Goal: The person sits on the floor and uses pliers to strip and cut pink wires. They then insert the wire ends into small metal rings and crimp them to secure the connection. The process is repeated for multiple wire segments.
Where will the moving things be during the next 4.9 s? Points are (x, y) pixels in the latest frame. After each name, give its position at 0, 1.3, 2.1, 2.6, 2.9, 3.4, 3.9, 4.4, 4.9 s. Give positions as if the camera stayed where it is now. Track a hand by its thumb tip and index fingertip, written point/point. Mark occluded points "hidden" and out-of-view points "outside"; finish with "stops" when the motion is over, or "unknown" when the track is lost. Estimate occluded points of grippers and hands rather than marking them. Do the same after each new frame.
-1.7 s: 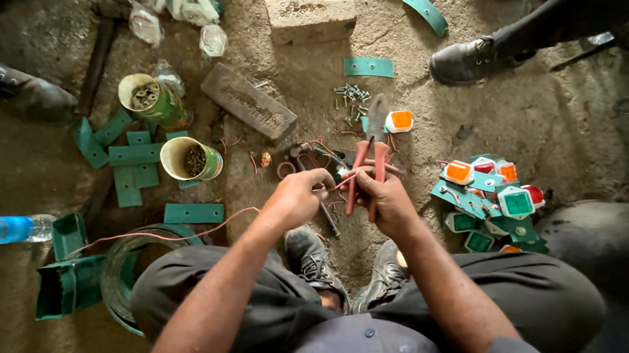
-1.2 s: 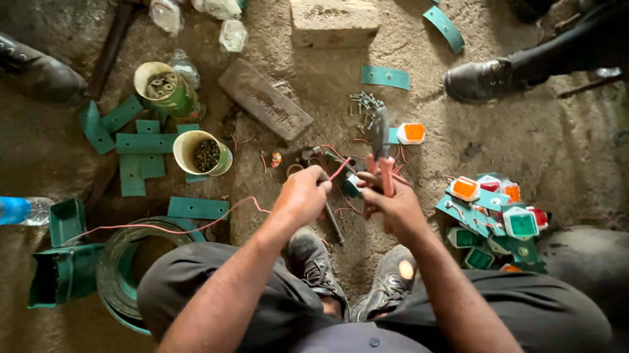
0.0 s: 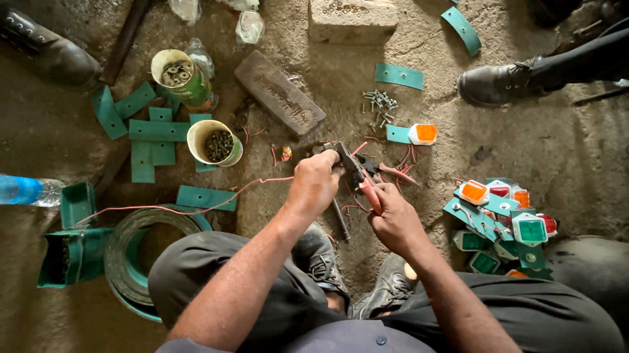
pliers with pink-red handles: (361, 179) (349, 174) (329, 221) (345, 231) stops
long pink wire: (239, 192) (241, 195) (176, 226) (160, 224) (215, 184) (151, 228) (240, 181) (176, 223) (252, 190)
left hand: (342, 166)/(339, 161) (355, 158)/(339, 156) (329, 148)/(333, 159) (357, 181)/(361, 184) (358, 178)/(357, 178) (359, 198)/(359, 200) (363, 180)/(359, 179) (367, 196)/(368, 193) (369, 184)/(377, 177)
right hand: (375, 211)/(367, 191) (346, 213)/(338, 205) (343, 206)/(349, 186) (383, 189)/(368, 170) (381, 179)/(384, 179) (383, 201)/(380, 191) (391, 167)/(377, 183) (388, 186)/(393, 181) (402, 172)/(391, 191)

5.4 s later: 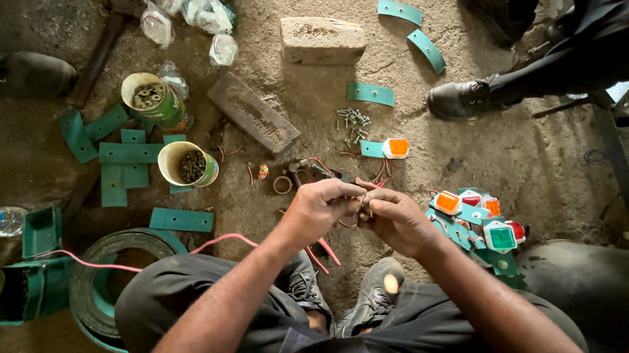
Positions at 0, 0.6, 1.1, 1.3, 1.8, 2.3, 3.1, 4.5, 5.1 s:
pliers with pink-red handles: (316, 246) (316, 246) (316, 246) (316, 246) (316, 246) (316, 246) (316, 246) (315, 232) (326, 219)
long pink wire: (221, 237) (223, 203) (221, 238) (221, 235) (225, 204) (225, 194) (227, 254) (218, 213) (214, 218)
left hand: (360, 205)/(365, 191) (358, 209)/(369, 195) (363, 200)/(368, 199) (361, 198)/(367, 202) (360, 200)/(360, 194) (363, 205)/(366, 198) (364, 214)/(365, 218) (306, 172)/(305, 167) (301, 171)/(300, 167)
right hand: (377, 204)/(368, 203) (373, 204)/(365, 204) (375, 201)/(370, 200) (371, 204)/(367, 203) (377, 207)/(369, 197) (372, 208)/(368, 204) (372, 213)/(371, 207) (329, 250)/(329, 243) (343, 248)/(329, 233)

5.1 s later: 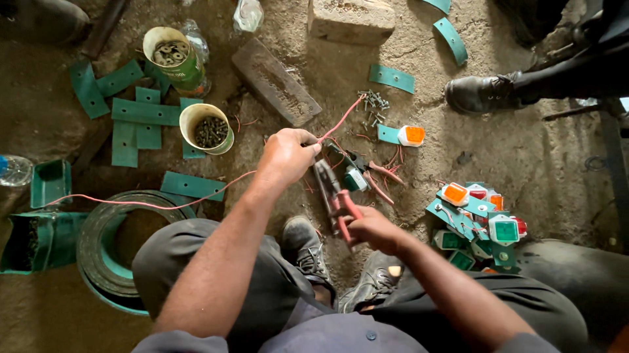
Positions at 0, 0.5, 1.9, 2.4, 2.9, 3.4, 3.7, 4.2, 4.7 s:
pliers with pink-red handles: (337, 199) (344, 180) (371, 179) (367, 168) (370, 172) (380, 180) (376, 192) (363, 198) (359, 194)
long pink wire: (224, 187) (229, 183) (225, 180) (229, 183) (231, 182) (237, 183) (230, 187) (211, 190) (208, 177)
left hand: (317, 148)/(316, 144) (324, 163)/(318, 159) (319, 136)/(314, 134) (332, 151)/(331, 144) (334, 157)/(338, 156) (339, 147)/(339, 160) (333, 140)/(332, 142) (280, 152)/(279, 148) (309, 137)/(302, 134)
right hand: (348, 230)/(334, 215) (354, 218)/(341, 194) (356, 217)/(353, 208) (368, 205)/(356, 170) (366, 195)/(362, 177) (378, 215)/(355, 186) (361, 205)/(354, 205) (349, 224)/(341, 217) (345, 219)/(332, 205)

